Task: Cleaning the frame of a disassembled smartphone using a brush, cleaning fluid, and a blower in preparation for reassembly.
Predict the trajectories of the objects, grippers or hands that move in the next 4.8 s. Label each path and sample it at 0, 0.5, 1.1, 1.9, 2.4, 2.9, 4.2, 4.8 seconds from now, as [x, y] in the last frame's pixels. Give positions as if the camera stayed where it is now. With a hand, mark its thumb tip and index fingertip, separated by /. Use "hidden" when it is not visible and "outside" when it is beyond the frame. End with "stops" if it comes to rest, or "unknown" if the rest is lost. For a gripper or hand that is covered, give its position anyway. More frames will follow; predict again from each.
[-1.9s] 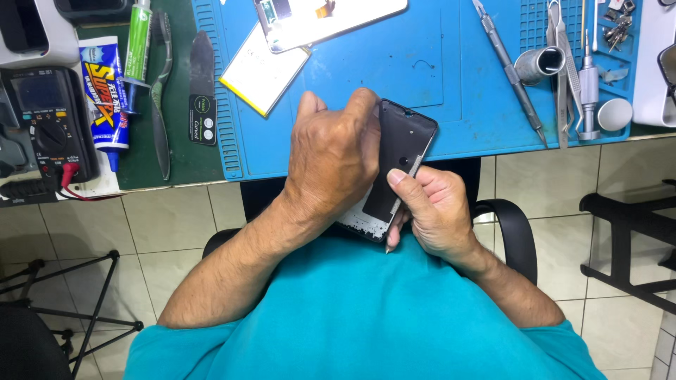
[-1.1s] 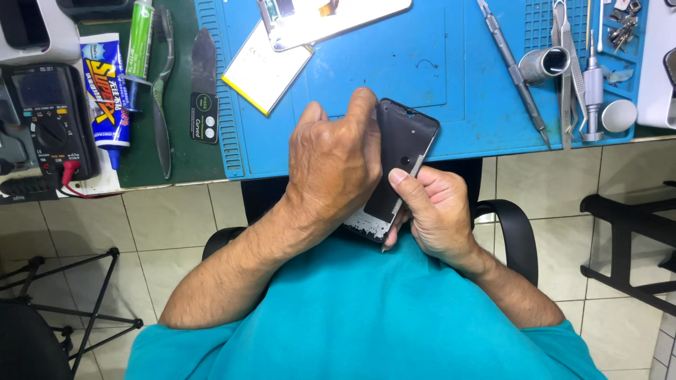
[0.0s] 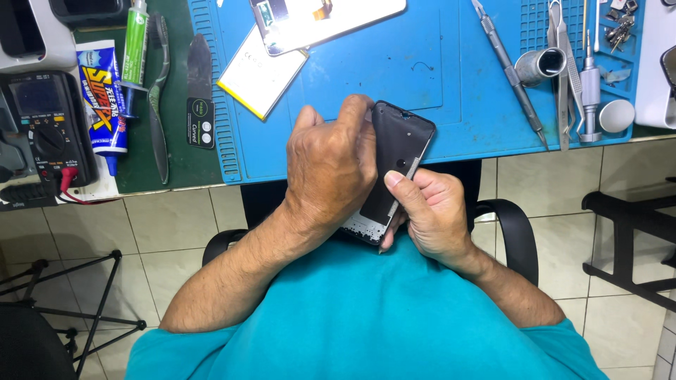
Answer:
black smartphone frame: [386, 173] [383, 172] [383, 173] [382, 172] [383, 173] [384, 172] [378, 174] [427, 165]
left hand: [361, 123]/[372, 111] [366, 118]/[374, 112] [359, 120]/[370, 115] [363, 117]/[373, 111] [357, 122]/[365, 116] [358, 123]/[365, 118] [366, 113]/[363, 110] [325, 88]/[321, 101]
right hand: [389, 176]/[382, 202] [388, 176]/[383, 202] [388, 175]/[384, 201] [388, 177]/[383, 203] [386, 177]/[380, 204] [386, 177]/[380, 204] [384, 174]/[379, 200] [439, 172]/[429, 194]

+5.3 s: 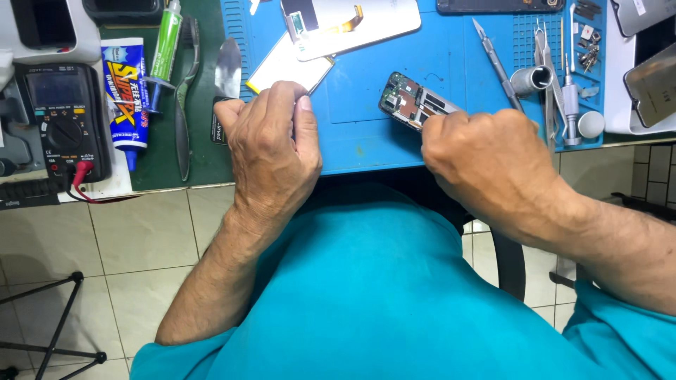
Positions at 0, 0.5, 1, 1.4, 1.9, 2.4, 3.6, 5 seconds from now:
black smartphone frame: [431, 112] [485, 84] [439, 96] [438, 105] [451, 69] [461, 67] [416, 120] [439, 138]
dark green toothbrush: [182, 98] [182, 98] [182, 98] [182, 98] [182, 98] [182, 98] [225, 55] [367, 88]
thin metal scraping tool: hidden hidden hidden [253, 15] [239, 48] stops
left hand: [299, 101]/[305, 109] [274, 95]/[275, 65] [248, 69]/[236, 53] [244, 36]/[235, 34] [332, 103]/[334, 90] [317, 130]/[303, 149] [220, 67]/[221, 58] [323, 81]/[343, 88]
right hand: [450, 123]/[461, 151] [489, 84]/[537, 131] [457, 99]/[437, 96] [471, 94]/[435, 79] [506, 60]/[418, 45] [519, 63]/[419, 49] [452, 69]/[377, 85] [509, 83]/[395, 98]

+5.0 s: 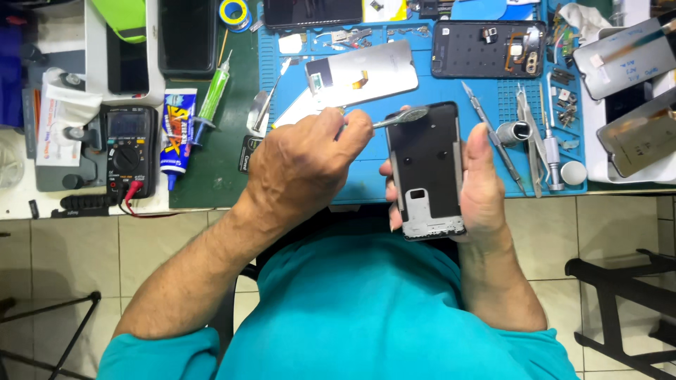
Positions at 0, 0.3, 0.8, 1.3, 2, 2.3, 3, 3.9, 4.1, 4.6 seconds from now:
black smartphone frame: [427, 171] [441, 160] [467, 114] [456, 114] [462, 111] [508, 96] [521, 100] [495, 110] [507, 107] [534, 100]
dark green toothbrush: [364, 128] [374, 121] [355, 194] [439, 116] [463, 144] [399, 211] [399, 199] [379, 151] [388, 152] [417, 214]
left hand: [332, 122]/[347, 128] [369, 121]/[362, 125] [353, 199]/[345, 210] [434, 134]/[419, 139] [440, 165]/[434, 171] [395, 220]/[382, 227] [394, 208]/[383, 218] [374, 160]/[364, 172] [382, 158]/[371, 167] [414, 225]/[399, 239]
right hand: [482, 129]/[391, 138] [444, 140]/[415, 129] [478, 96]/[457, 79] [509, 120]/[423, 88] [528, 112]/[432, 86] [582, 92]/[477, 59] [599, 101]/[501, 49] [575, 103]/[473, 73] [589, 106]/[491, 60] [608, 121]/[526, 41]

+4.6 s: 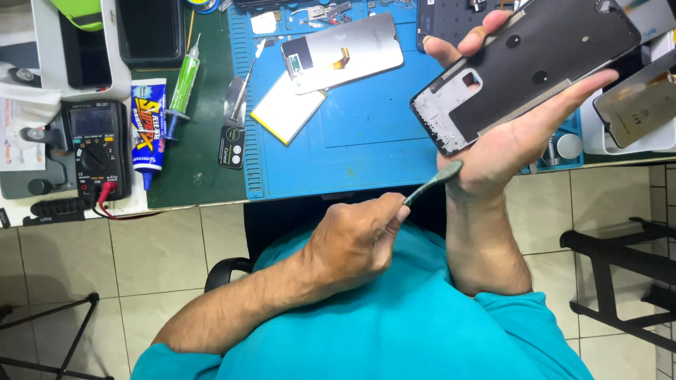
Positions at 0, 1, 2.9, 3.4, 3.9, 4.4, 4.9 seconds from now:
black smartphone frame: [523, 72] [511, 76] [358, 102] [346, 81] [339, 66] [330, 48] [263, 70]
dark green toothbrush: [406, 202] [308, 115] [308, 134] [303, 114] [291, 101] [278, 84] [209, 116]
black and silver blower: hidden hidden hidden outside outside outside [484, 123]
left hand: [403, 213]/[388, 228] [307, 132]/[302, 120] [357, 150]/[317, 95] [350, 135]/[309, 69] unknown
right hand: [603, 90]/[512, 7] [594, 75]/[499, 23] unknown

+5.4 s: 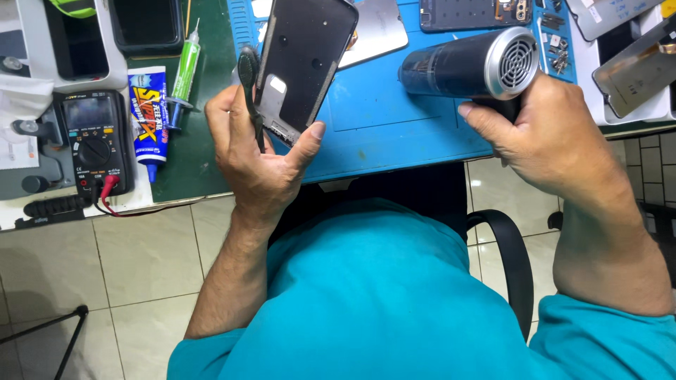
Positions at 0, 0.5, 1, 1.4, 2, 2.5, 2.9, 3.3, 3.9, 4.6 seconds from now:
black smartphone frame: [301, 65] [296, 64] [293, 67] [295, 67] [275, 79] [272, 86] [274, 84] [274, 75] [269, 75] [269, 84]
dark green toothbrush: [252, 108] [246, 101] [245, 104] [243, 105] [226, 107] [226, 103] [225, 99] [224, 97] [218, 97] [222, 101]
black and silver blower: [472, 66] [408, 87] [469, 84] [472, 85] [462, 133] [402, 169] [563, 151] [580, 146] [514, 88] [439, 84]
left hand: [318, 126]/[254, 82] [320, 123]/[260, 72] [319, 126]/[261, 75] [317, 127]/[259, 75] [306, 124]/[249, 78] [303, 123]/[251, 79] stops
right hand: [464, 113]/[477, 93] [418, 132]/[431, 106] [468, 131]/[480, 106] [471, 131]/[487, 113] [472, 179]/[482, 145] [424, 209]/[426, 166] [558, 195]/[575, 163] [570, 186]/[587, 166] [515, 130]/[536, 109] [450, 123]/[463, 86]

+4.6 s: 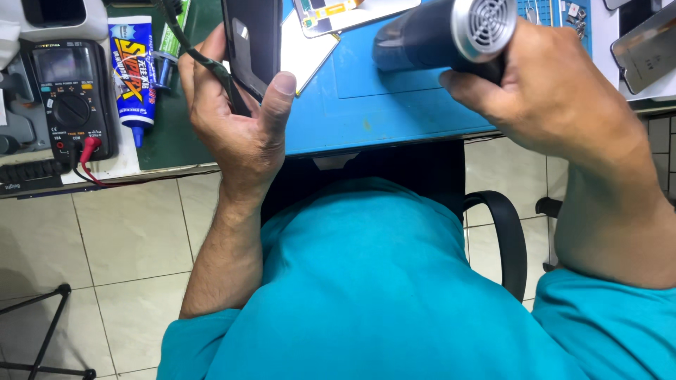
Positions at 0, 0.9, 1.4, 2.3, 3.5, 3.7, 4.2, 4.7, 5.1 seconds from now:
black smartphone frame: [252, 37] [249, 29] [249, 36] [236, 41] [226, 71] [247, 66] [278, 38] [281, 40] [275, 48]
dark green toothbrush: [199, 56] [195, 55] [192, 56] [180, 61] [174, 86] [199, 80] [224, 61] [226, 65] [221, 66]
black and silver blower: [446, 34] [508, 95] [515, 21] [543, 51] [412, 111] [514, 105] [612, 107] [500, 85] [449, 58]
left hand: [287, 80]/[228, 30] [284, 81]/[228, 29] [282, 81]/[230, 30] [267, 84]/[221, 31] [253, 104]/[209, 52] [274, 101]/[233, 50] [305, 89]/[257, 39] [307, 90]/[257, 42] [300, 92]/[254, 42]
right hand: [450, 85]/[464, 45] [514, 144]/[526, 113] [539, 41]/[560, 74] [532, 100]/[546, 61] [440, 164]/[440, 115] [521, 158]/[525, 106] [602, 153]/[634, 103] [503, 138]/[529, 94] [461, 112]/[479, 81]

